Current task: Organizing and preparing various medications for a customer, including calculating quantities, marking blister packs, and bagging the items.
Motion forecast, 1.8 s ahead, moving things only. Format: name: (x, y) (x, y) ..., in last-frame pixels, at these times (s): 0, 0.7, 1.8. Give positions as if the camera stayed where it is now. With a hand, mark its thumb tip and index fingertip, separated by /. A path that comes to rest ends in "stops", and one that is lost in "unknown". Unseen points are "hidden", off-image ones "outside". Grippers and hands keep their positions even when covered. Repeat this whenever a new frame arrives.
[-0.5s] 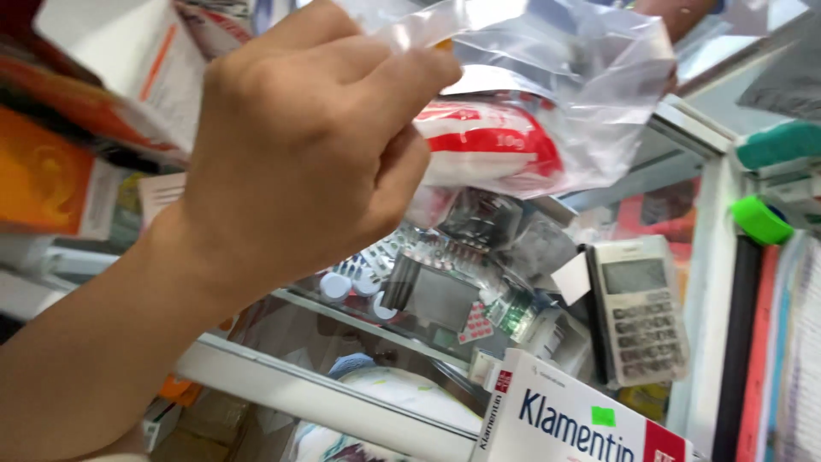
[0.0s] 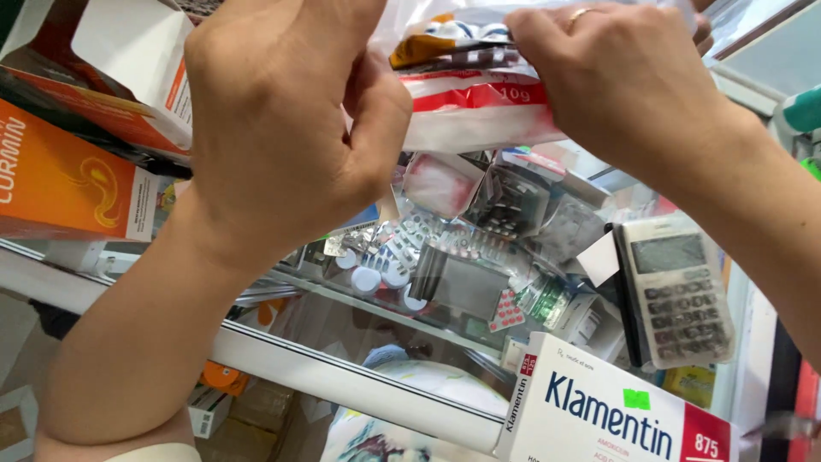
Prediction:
clear plastic bag with red-and-white packet and medicines: (468, 71) (510, 70) (518, 79)
left hand: (323, 84)/(377, 1) (337, 81)/(417, 9) outside/(327, 2)
right hand: (531, 62)/(524, 34) (410, 64)/(413, 60) (671, 202)/(715, 139)

